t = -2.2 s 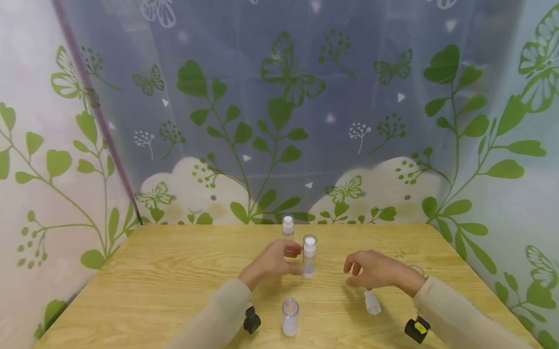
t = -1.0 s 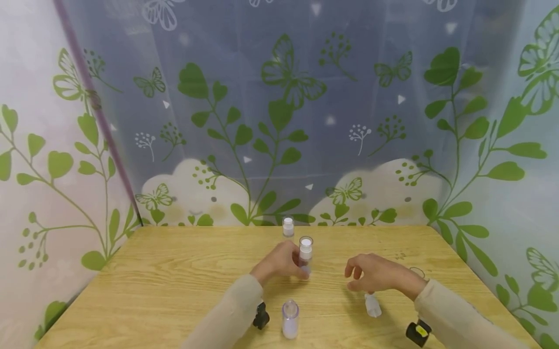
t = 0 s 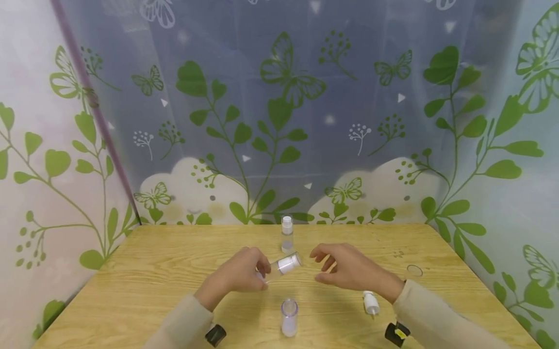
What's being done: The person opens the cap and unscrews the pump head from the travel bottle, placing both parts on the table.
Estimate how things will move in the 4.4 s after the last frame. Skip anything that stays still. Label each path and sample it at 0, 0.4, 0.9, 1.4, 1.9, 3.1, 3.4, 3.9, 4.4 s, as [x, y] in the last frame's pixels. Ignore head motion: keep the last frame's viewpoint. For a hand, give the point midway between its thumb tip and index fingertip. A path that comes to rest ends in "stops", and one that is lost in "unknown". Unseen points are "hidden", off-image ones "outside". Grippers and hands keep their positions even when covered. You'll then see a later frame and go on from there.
clear plastic cap: [295, 261] [299, 268] stops
right hand: [311, 263] [296, 264] [289, 268] stops

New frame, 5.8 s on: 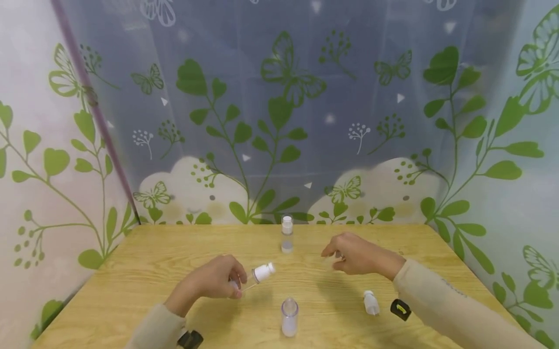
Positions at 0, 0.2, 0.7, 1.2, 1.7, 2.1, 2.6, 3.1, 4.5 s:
clear travel bottle body: [247, 280] [248, 280] [247, 282] [247, 281] [247, 281] [247, 281] [247, 282] [248, 282] [266, 274]
clear plastic cap: [336, 256] [343, 256] [361, 257] [373, 259] [381, 263] [384, 266] [386, 267] [386, 267] hidden
white pump head: [263, 271] [263, 272] [263, 274] [263, 273] [263, 273] [262, 273] [263, 274] [264, 274] [281, 267]
left hand: [245, 285] [245, 286] [246, 287] [245, 288] [245, 287] [244, 288] [245, 288] [246, 288] [261, 278]
right hand: [324, 258] [334, 261] [355, 265] [368, 266] [375, 269] [378, 270] [380, 272] [379, 269] [310, 260]

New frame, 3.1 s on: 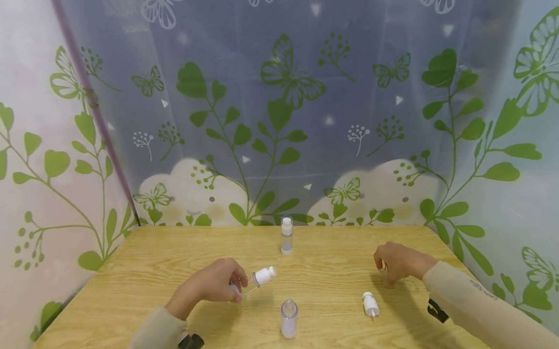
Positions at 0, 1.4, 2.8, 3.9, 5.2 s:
clear travel bottle body: [248, 283] [265, 275] [276, 277] stops
white pump head: [264, 275] [281, 268] [291, 270] stops
left hand: [246, 289] [261, 280] [271, 279] stops
right hand: [379, 270] [309, 261] [286, 270] stops

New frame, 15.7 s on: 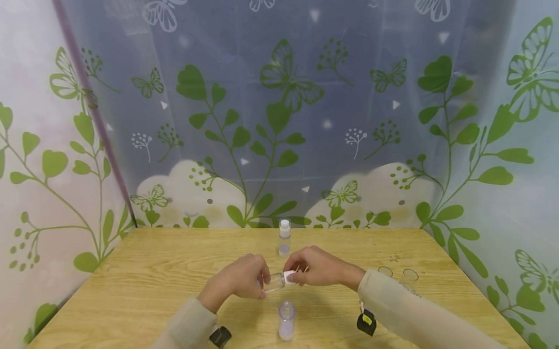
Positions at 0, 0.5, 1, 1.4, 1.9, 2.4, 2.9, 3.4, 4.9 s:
clear travel bottle body: [273, 281] [274, 281] [271, 281] [270, 281] [271, 281] [269, 282] [267, 283] [257, 294] [255, 320]
white pump head: [290, 277] [293, 275] [304, 272] [319, 279] [329, 286] [337, 289] [339, 296] [344, 302] [347, 308]
left hand: [265, 285] [265, 285] [264, 285] [263, 285] [264, 285] [262, 286] [261, 286] [259, 298] [259, 322]
right hand: [287, 272] [289, 273] [298, 271] [312, 278] [321, 282] [327, 285] [328, 287] [333, 291] [338, 292]

